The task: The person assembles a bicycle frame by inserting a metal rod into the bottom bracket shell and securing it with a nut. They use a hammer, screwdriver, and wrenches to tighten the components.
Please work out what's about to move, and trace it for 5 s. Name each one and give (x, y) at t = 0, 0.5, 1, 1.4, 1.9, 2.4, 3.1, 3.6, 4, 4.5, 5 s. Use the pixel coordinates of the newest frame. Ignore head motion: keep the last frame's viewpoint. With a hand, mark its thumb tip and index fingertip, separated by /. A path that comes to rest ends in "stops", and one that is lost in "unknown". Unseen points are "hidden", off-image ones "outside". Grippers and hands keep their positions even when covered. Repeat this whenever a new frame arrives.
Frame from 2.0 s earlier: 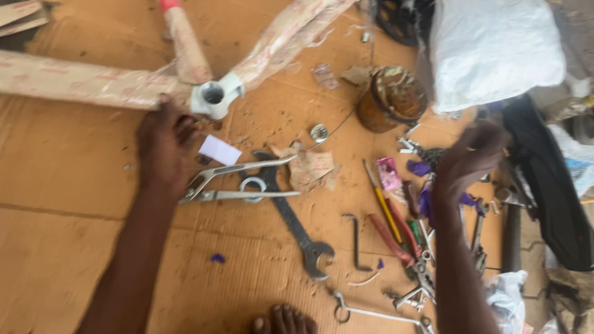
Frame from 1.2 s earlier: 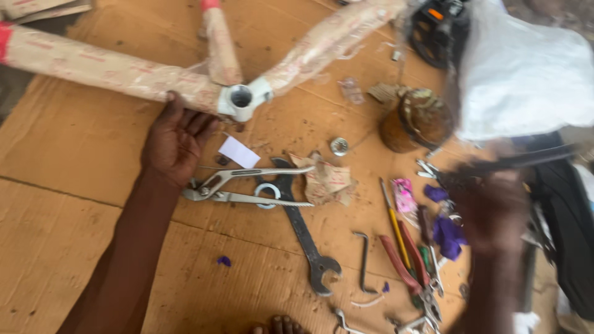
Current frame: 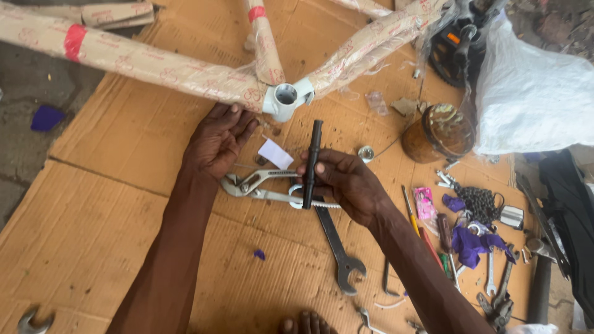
paper-wrapped bicycle frame: (258, 96) (256, 90) (254, 88) (254, 86) (254, 86) (253, 86) (255, 86) (254, 85) stops
black metal spindle rod: (313, 164) (316, 141) (308, 46) (291, 60) (279, 70) stops
silver threaded bearing cup: (366, 153) (366, 153) (366, 153) (366, 153) (366, 153) (362, 146) (288, 65) (283, 78) (284, 82) (283, 83) (283, 77)
left hand: (237, 110)/(238, 96) (230, 105)/(227, 101) (231, 103)/(231, 98) (231, 103)/(230, 98) (230, 101)/(231, 96) (229, 101)/(230, 96) (229, 101)/(230, 95) stops
right hand: (319, 165)/(304, 158) (330, 155)/(323, 140) (319, 32)/(326, 11) (288, 62)/(296, 45) (282, 79)/(279, 54) (352, 151)/(360, 139) (279, 78)/(289, 44) (280, 95)/(261, 66) (290, 90)/(267, 74) (287, 88)/(264, 75) (277, 88)/(276, 72)

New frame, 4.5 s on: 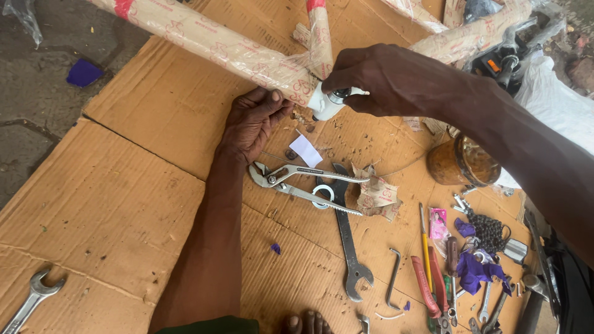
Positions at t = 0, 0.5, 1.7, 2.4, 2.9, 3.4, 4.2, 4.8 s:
right hand: (346, 105)/(325, 87) (335, 103)/(335, 85) (336, 100)/(346, 87) (345, 102)/(332, 85) (333, 97)/(346, 85) (334, 102)/(347, 90) (329, 107)/(344, 92) (331, 105)/(344, 82)

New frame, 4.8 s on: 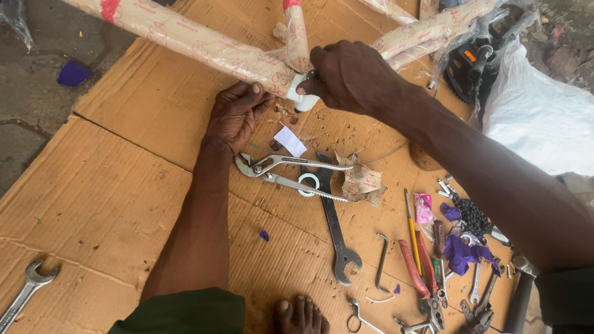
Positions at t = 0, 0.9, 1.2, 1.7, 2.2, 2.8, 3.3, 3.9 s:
right hand: (308, 91)/(318, 68) (300, 92)/(315, 68) (302, 93)/(322, 62) (299, 87)/(323, 72) (301, 86)/(319, 67) (300, 93)/(317, 61) (300, 85)/(317, 65) (303, 89)/(328, 77)

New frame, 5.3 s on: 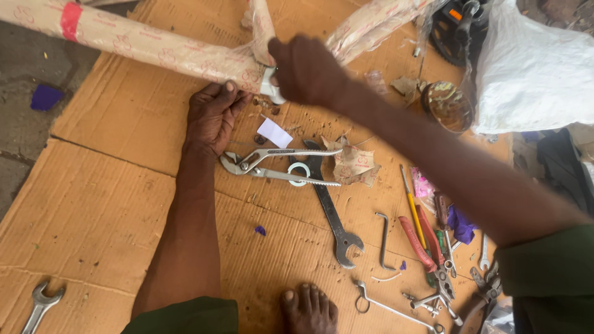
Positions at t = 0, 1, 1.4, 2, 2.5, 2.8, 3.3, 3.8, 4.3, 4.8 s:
silver slip-joint pliers: (272, 164) (272, 164) (272, 164) (272, 164) (291, 165) (320, 151) (302, 148) (297, 145) (309, 133) (283, 127)
crumpled brown paper scrap: (354, 164) (354, 164) (354, 164) (373, 146) (377, 142) stops
left hand: (234, 82)/(236, 85) (233, 83)/(236, 84) (232, 85)/(235, 84) (233, 83)/(221, 87) (207, 75)/(211, 93) (301, 139)/(304, 146) (291, 142)/(296, 147) (296, 135)/(302, 144) (246, 86)/(225, 44) (210, 70)/(204, 52)
right hand: (271, 78)/(285, 60) (274, 80)/(284, 62) (348, 155)/(362, 134) (358, 145)/(379, 118) (320, 197)/(312, 159) (318, 188)/(303, 175) (319, 195)/(310, 199) (295, 184)/(284, 192) (319, 160)/(297, 155) (263, 150)/(257, 165)

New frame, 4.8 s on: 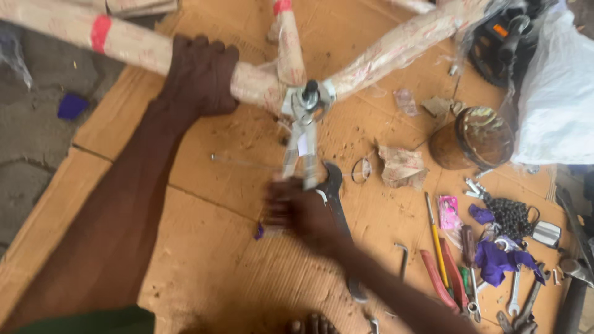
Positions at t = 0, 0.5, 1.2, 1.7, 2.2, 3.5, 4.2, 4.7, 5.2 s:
silver slip-joint pliers: (302, 148) (309, 146) (291, 150) (318, 149) (284, 144) (334, 143) (331, 144) (326, 149) (303, 154)
right hand: (279, 174)/(271, 189) (286, 173)/(294, 199) (254, 168)/(265, 196) (302, 185)/(321, 203) (243, 157)/(245, 179) (354, 171)/(350, 195) (331, 191)/(348, 204) (323, 184)/(342, 205) (277, 192)/(290, 210)

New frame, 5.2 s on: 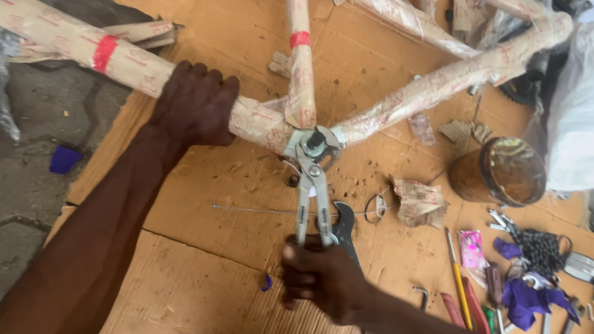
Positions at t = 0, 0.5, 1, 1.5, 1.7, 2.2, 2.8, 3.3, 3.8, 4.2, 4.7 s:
paper-wrapped bicycle frame: (280, 134) (281, 132) (281, 135) (282, 113) (281, 113) (279, 114) (304, 147) (300, 151) (305, 156) (307, 156) (291, 155)
black metal spindle rod: (316, 141) (316, 141) (316, 141) (316, 141) (316, 141) (326, 130) (336, 180) (328, 168) (320, 158) (315, 153) (311, 147)
silver slip-joint pliers: (314, 199) (306, 207) (398, 205) (387, 206) (389, 217) stops
purple cloth rag: (533, 299) (533, 299) (533, 299) (533, 299) (533, 299) (533, 299) (533, 299) (547, 307) outside outside outside
green-handled screwdriver: (492, 325) (492, 325) (492, 325) (492, 325) (492, 325) (492, 325) (492, 325) (492, 325) (492, 325) (492, 325) (514, 313)
left hand: (228, 124)/(223, 95) (231, 119)/(222, 103) (248, 138)/(208, 117) (267, 90)/(271, 82) (267, 83)/(273, 76) (268, 97)/(274, 85) (304, 145)/(292, 134) (324, 150)/(305, 143) (318, 153)/(308, 140) (318, 164)/(314, 143) (334, 173)/(303, 135)
right hand: (286, 246)/(301, 263) (293, 232)/(268, 254) (388, 239)/(400, 212) (377, 233)/(401, 207) (343, 191)/(349, 169) (302, 153)/(301, 141) (469, 268)/(474, 259) (539, 307)/(532, 303) outside (498, 325)/(505, 320) (501, 309)/(508, 294)

